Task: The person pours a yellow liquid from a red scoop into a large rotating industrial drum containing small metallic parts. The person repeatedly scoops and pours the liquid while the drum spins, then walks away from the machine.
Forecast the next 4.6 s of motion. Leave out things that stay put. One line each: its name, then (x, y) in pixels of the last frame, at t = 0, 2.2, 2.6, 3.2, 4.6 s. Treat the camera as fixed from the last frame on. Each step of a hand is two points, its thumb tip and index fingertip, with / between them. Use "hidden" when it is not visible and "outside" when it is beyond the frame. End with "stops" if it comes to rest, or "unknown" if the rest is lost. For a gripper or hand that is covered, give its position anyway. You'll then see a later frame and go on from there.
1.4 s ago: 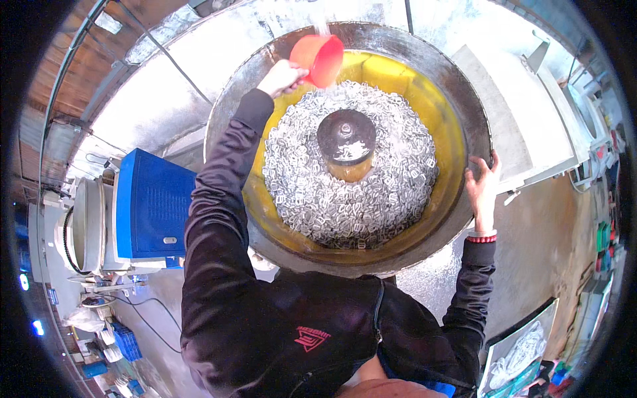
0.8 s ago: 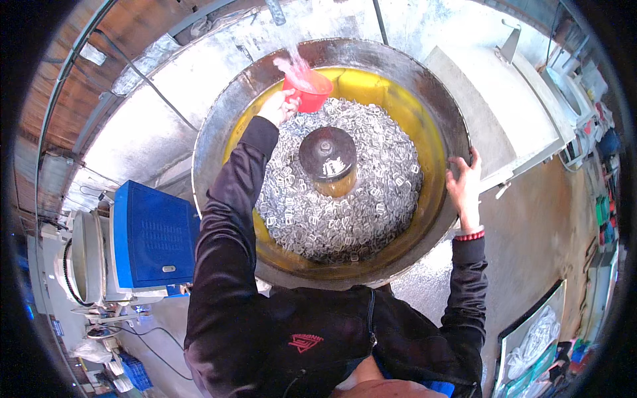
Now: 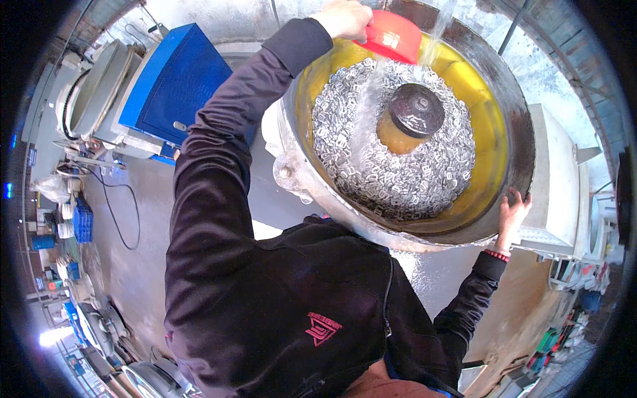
red plastic scoop: (390, 37) (185, 234) (320, 349) (230, 248) (358, 351)
left hand: (366, 33)/(370, 20) (198, 238)/(199, 234) (304, 337)/(302, 337) (239, 261)/(242, 260) (358, 355)/(361, 354)

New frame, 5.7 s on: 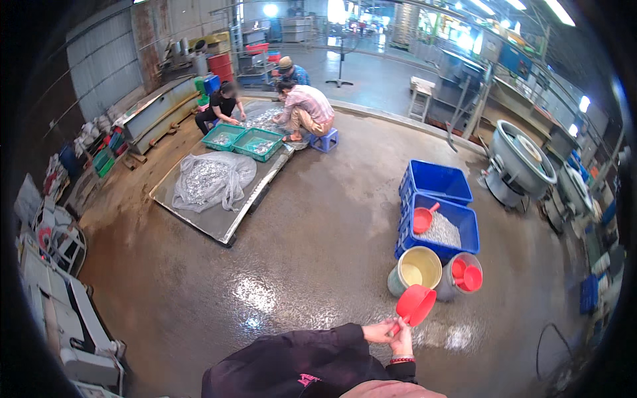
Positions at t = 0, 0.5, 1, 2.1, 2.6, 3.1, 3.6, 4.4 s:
red plastic scoop: (415, 304) (424, 270) (420, 263) stops
left hand: (392, 339)/(398, 320) (288, 327)/(291, 329) (320, 370)/(317, 371) (203, 342)/(207, 342) (156, 300)/(160, 302) (114, 260)/(116, 262) (107, 224)/(109, 227) (102, 174)/(103, 174)
right hand: (402, 318)/(395, 319) (432, 267)/(428, 272) (377, 285)/(379, 286) (266, 243)/(270, 244) (159, 220)/(162, 222) (191, 217)/(196, 218) (140, 175)/(142, 176) (139, 181)/(142, 182)

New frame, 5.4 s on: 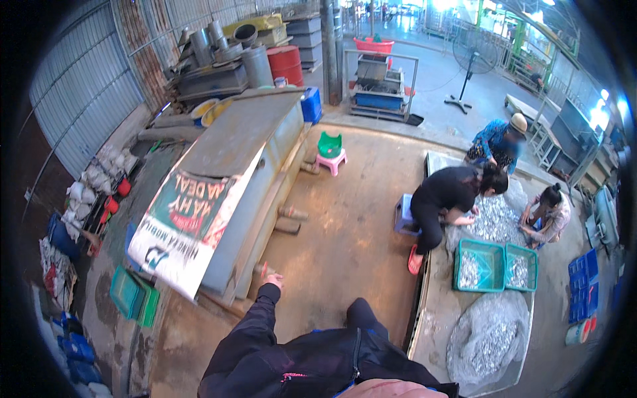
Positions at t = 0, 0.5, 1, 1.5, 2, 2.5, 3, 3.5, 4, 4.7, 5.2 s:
green plastic stool: (329, 145) (329, 145) (329, 145) (329, 145) (329, 145) (329, 145) (330, 145) (364, 135) (364, 143) (351, 141) (351, 141)
pink plastic stool: (331, 161) (331, 161) (331, 161) (331, 161) (331, 161) (331, 161) (331, 161) (331, 161) (331, 161) (328, 135) (373, 127)
left hand: (284, 287)/(281, 279) (308, 231)/(300, 225) (302, 160)/(300, 159) (330, 143)/(327, 148) (326, 165)/(319, 168) (331, 164)/(328, 166) (332, 165)/(330, 168) (329, 159)/(327, 161) (326, 160)/(327, 166) (329, 139)/(328, 133) (360, 112)/(373, 114)
right hand: (416, 368)/(419, 369) (413, 234)/(414, 234) (396, 186)/(401, 183) (398, 153)/(404, 142) (354, 120)/(356, 122) (339, 150)/(341, 155) (340, 147)/(341, 150) (373, 138)/(375, 141) (368, 148)/(367, 150) (383, 157)/(384, 161) (373, 125)/(384, 137)

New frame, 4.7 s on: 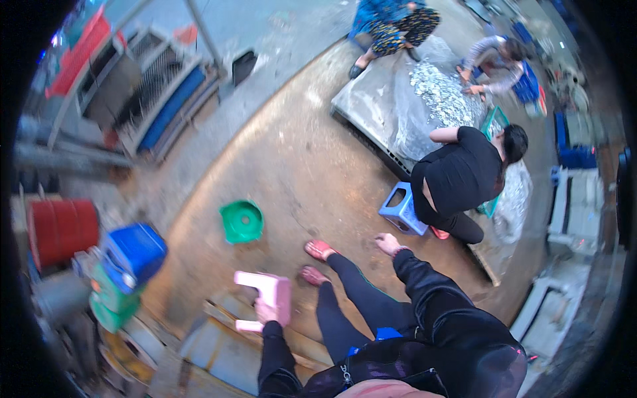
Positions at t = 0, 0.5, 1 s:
pink plastic stool: (265, 300) (399, 295) (476, 347)
left hand: (279, 304)/(262, 300) (393, 337)/(389, 297) (439, 331)/(442, 316)
right hand: (376, 242)/(375, 238) (432, 320)/(439, 293) (474, 353)/(486, 349)

